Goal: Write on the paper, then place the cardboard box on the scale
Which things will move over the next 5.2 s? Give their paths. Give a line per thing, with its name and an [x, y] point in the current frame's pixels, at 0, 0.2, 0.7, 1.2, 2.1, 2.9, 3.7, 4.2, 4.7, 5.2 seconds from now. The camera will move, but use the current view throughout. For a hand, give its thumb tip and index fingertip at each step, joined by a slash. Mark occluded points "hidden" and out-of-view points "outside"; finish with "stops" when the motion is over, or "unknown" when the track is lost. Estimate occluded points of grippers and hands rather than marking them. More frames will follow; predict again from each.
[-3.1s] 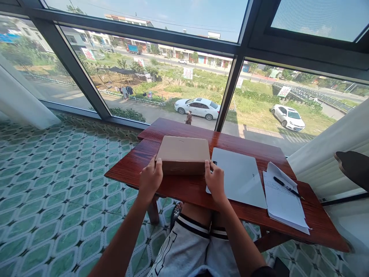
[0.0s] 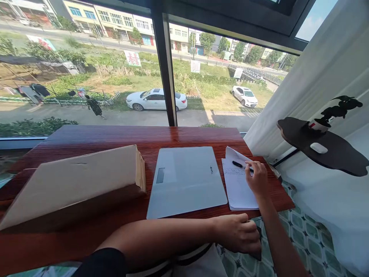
black pen: [244, 168] [245, 168] [247, 168] [253, 162] [245, 176] [244, 173] stops
left hand: [253, 245]/[254, 241] [251, 234]/[256, 229] [251, 224]/[254, 216] stops
right hand: [248, 166]/[246, 164] [249, 166]/[248, 163] [248, 167]/[250, 166] [255, 163]/[257, 164] [227, 169]/[232, 175] [229, 167]/[233, 176] stops

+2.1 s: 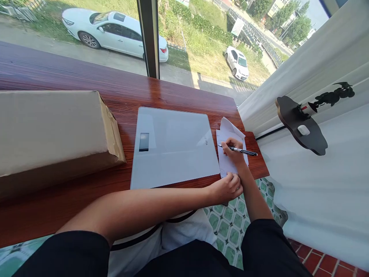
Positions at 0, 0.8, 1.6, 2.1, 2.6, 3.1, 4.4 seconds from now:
black pen: [239, 150] [237, 147] [238, 146] [239, 147] [238, 146] [238, 145] [228, 134]
right hand: [221, 141]/[224, 147] [223, 140]/[225, 149] [224, 140]/[225, 149] [225, 140]/[225, 149] [224, 140]/[225, 149] [224, 141]/[226, 149] [236, 136]/[235, 133]

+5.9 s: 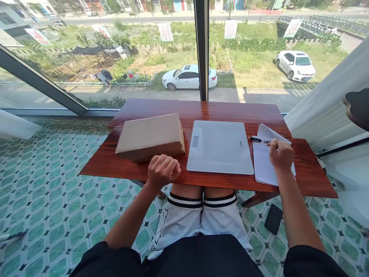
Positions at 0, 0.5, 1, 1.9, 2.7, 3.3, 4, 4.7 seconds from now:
brown cardboard box: [151, 138] [151, 138] [151, 138] [150, 137] [149, 134] [179, 124] [223, 125] [227, 130]
left hand: [177, 163]/[176, 167] [174, 162]/[172, 168] [132, 160]/[127, 153] [127, 148]/[121, 141] [124, 146]/[117, 137] [151, 136]/[144, 125] [196, 132]/[191, 121] [201, 136]/[198, 124]
right hand: [274, 141]/[268, 146] [260, 143]/[261, 149] [197, 143]/[198, 134] [175, 139]/[178, 129] [178, 137]/[178, 126] [212, 130]/[212, 118] [259, 134]/[254, 122] [260, 138]/[254, 129]

